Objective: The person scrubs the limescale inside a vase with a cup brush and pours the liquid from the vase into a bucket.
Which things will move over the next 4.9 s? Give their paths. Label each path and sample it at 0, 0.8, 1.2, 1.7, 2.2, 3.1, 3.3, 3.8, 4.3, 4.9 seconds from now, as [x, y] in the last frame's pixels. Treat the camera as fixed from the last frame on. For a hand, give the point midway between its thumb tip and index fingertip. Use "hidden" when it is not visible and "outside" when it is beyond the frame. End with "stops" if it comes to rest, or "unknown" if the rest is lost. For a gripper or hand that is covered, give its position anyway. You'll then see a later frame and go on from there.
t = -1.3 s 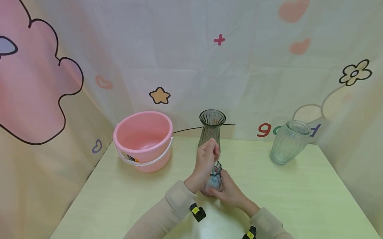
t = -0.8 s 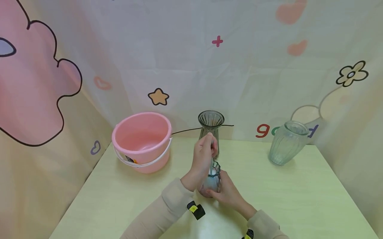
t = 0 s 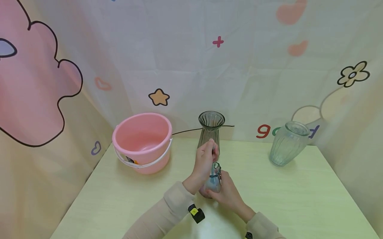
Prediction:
cup brush with white sponge head and blue handle: [213, 173] [214, 173] [211, 164] [212, 172] [213, 173] [213, 170] [214, 174] [214, 177] [212, 169] [212, 161]
left hand: [214, 145] [216, 145] [211, 136] [214, 143] [215, 146] [217, 141] [218, 143] [219, 147] [218, 139] [217, 130]

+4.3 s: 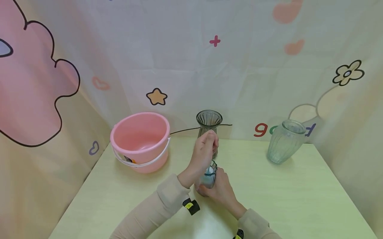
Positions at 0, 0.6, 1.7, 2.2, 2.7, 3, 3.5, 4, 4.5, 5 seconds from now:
cup brush with white sponge head and blue handle: [210, 167] [209, 158] [207, 152] [208, 147] [190, 135] [175, 124] [173, 156] [169, 186] [171, 191] [173, 188]
left hand: [215, 137] [214, 129] [213, 122] [213, 119] unknown

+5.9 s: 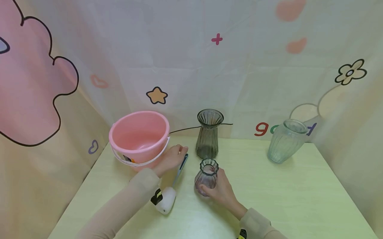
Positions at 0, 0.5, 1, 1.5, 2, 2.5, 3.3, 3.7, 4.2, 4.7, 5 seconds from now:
small purple-tinted glass vase: [206, 177] [205, 166] [185, 139] [164, 120] [168, 104] [168, 106] [166, 107] [170, 108] [185, 139] [201, 169] [212, 172]
left hand: [187, 147] [152, 127] [121, 126] [120, 131] [120, 132] [120, 132] [120, 131] [124, 122] [175, 139] [200, 166] [211, 169]
right hand: [208, 174] [205, 162] [186, 139] [166, 120] [167, 108] [167, 112] [166, 109] [173, 111] [185, 138] [200, 165] [211, 168]

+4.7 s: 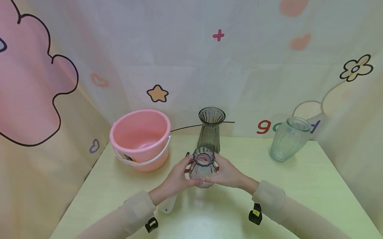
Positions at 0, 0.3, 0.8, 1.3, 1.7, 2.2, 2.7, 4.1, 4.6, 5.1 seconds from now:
small purple-tinted glass vase: [203, 168] [214, 171] [232, 159] [241, 156] stops
pale green ribbed glass vase: [290, 139] [290, 139] [290, 139] [290, 139] [290, 139] [290, 139] [290, 139] [289, 139] [293, 146] [287, 162]
left hand: [201, 165] [213, 168] [229, 156] [237, 152] [238, 152] [234, 151] [232, 157] [246, 177] [258, 173] [266, 166]
right hand: [202, 165] [212, 167] [229, 156] [238, 152] [240, 152] [252, 147] [289, 138] [293, 133] [296, 139] [291, 157]

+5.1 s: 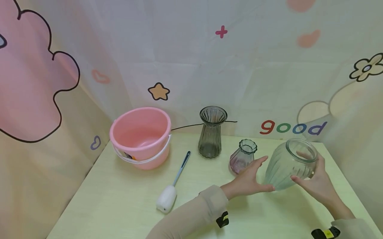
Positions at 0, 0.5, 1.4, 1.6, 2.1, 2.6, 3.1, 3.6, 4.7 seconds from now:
cup brush with white sponge head and blue handle: [176, 181] [176, 181] [176, 181] [176, 181] [176, 181] [176, 181] [176, 181] [175, 180] [168, 172]
pale green ribbed glass vase: [290, 165] [278, 172] [227, 172] [219, 171] [211, 170] stops
left hand: [267, 168] [266, 169] [221, 169] [213, 168] [206, 167] [205, 168] [193, 157] [190, 154] [190, 146]
right hand: [294, 159] [282, 168] [233, 165] [225, 164] [217, 164] stops

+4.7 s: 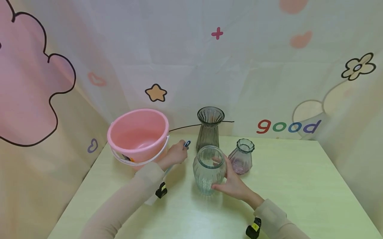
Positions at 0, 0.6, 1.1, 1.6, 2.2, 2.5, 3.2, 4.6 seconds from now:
cup brush with white sponge head and blue handle: [168, 171] [173, 154] [183, 123] [206, 131] [209, 150] [205, 155] [204, 169] [201, 157]
left hand: [188, 147] [186, 121] [186, 82] [208, 91] [211, 115] [208, 120] [212, 143] [210, 129]

